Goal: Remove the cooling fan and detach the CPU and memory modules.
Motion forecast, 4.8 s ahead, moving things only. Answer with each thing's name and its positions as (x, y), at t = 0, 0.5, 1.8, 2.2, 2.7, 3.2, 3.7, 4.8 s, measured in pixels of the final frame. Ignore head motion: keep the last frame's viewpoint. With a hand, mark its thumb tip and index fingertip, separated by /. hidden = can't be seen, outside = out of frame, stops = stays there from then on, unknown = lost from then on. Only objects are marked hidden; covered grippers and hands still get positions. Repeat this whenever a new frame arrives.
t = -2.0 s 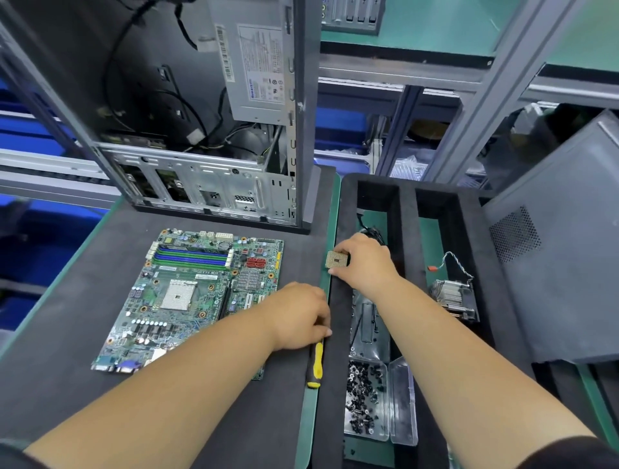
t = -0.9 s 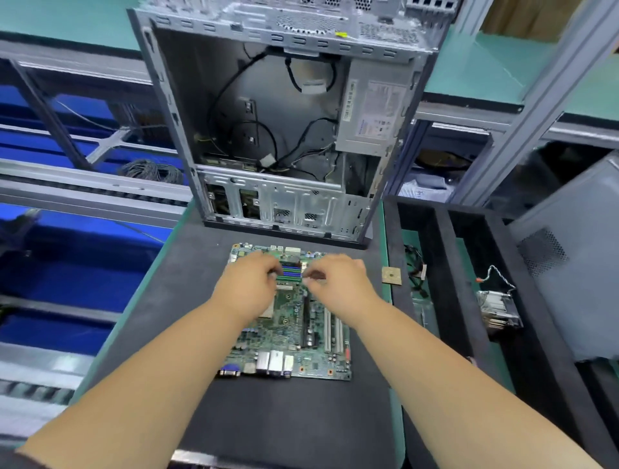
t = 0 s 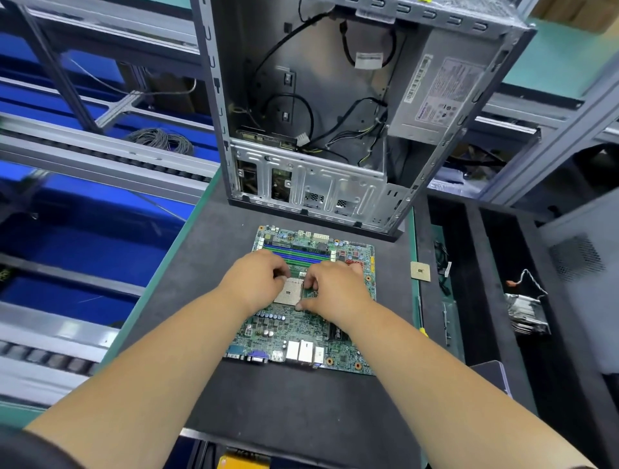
green memory module: (297, 248) (297, 248) (297, 248) (297, 248) (297, 248) (297, 248) (290, 243) (394, 262)
left hand: (282, 274)/(289, 272) (259, 247)/(258, 246) (260, 234)/(256, 246) (260, 235)/(259, 242) (254, 236)/(252, 248) (257, 238)/(255, 242) (250, 233)/(252, 228) (391, 260)/(396, 265)
right hand: (291, 305)/(305, 285) (341, 254)/(339, 256) (337, 248)/(337, 258) (336, 249)/(339, 258) (336, 249)/(339, 257) (339, 248)/(338, 257) (319, 242)/(315, 242) (427, 276)/(423, 258)

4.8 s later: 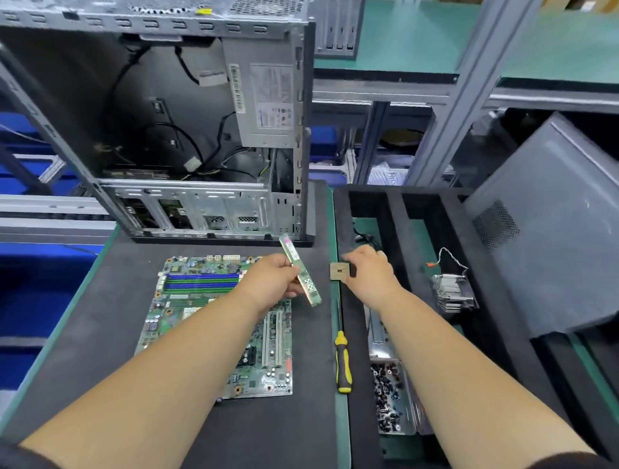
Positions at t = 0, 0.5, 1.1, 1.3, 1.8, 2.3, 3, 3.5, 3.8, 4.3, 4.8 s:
green motherboard: (221, 324) (221, 324) (221, 324) (221, 324) (221, 324) (221, 324) (221, 324) (221, 324) (217, 323) (217, 316) (261, 298)
green memory module: (300, 270) (328, 271) (343, 245) (335, 245) stops
left hand: (296, 268)/(301, 272) (326, 267)/(326, 271) (330, 256)/(330, 247) (314, 263)/(320, 254) (288, 269)/(295, 262) (219, 282)/(229, 272) (164, 285)/(158, 280) (162, 284)/(155, 279) (161, 292)/(156, 299) (145, 275)/(154, 269) (174, 266)/(174, 253)
right hand: (346, 275)/(342, 257) (348, 281)/(339, 265) (347, 250)/(347, 243) (339, 248)/(339, 241) (337, 250)/(337, 247) (274, 265)/(275, 270) (237, 278)/(245, 275) (251, 266)/(259, 267) (286, 293)/(296, 296) (287, 301)/(304, 305) (332, 268)/(343, 276)

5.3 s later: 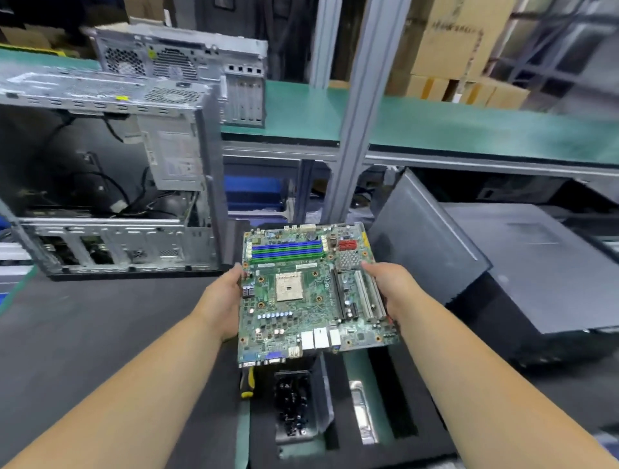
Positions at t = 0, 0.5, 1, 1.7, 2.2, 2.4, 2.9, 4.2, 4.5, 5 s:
green motherboard: (309, 290) (405, 315) (405, 336) (416, 326) (418, 317) (418, 318) (395, 338) (389, 349) (368, 351) (368, 351)
cooling fan with metal heatsink: (350, 307) (350, 307) (350, 307) (352, 308) (353, 300) (344, 283) stops
left hand: (244, 265)/(260, 270) (319, 282)/(328, 298) (323, 286)/(335, 302) (357, 323)/(346, 295) (358, 312)/(350, 293) (348, 294)/(342, 275) (350, 294)/(352, 273) (269, 314)/(271, 289) (144, 315)/(166, 295) (20, 352)/(34, 304)
right hand: (357, 258)/(365, 263) (443, 270)/(460, 279) (434, 291)/(455, 303) (438, 289)/(460, 298) (437, 286)/(457, 296) (436, 289)/(458, 301) (412, 308)/(429, 320) (373, 312)/(377, 316) (269, 296)/(277, 298) (203, 335)/(198, 307)

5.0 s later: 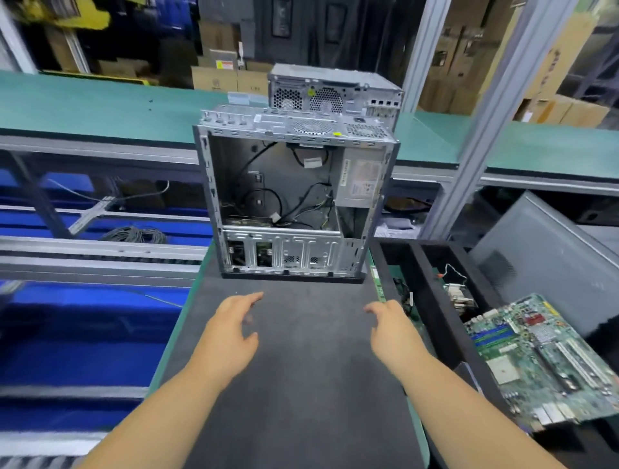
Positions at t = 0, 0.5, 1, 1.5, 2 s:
yellow and black screwdriver: (413, 371) (407, 374) (319, 367) outside outside
left hand: (254, 333)/(264, 295) (294, 358)/(287, 326) (317, 394)/(311, 373) outside outside
right hand: (378, 332)/(364, 308) (403, 356)/(401, 343) (304, 383)/(302, 363) outside outside

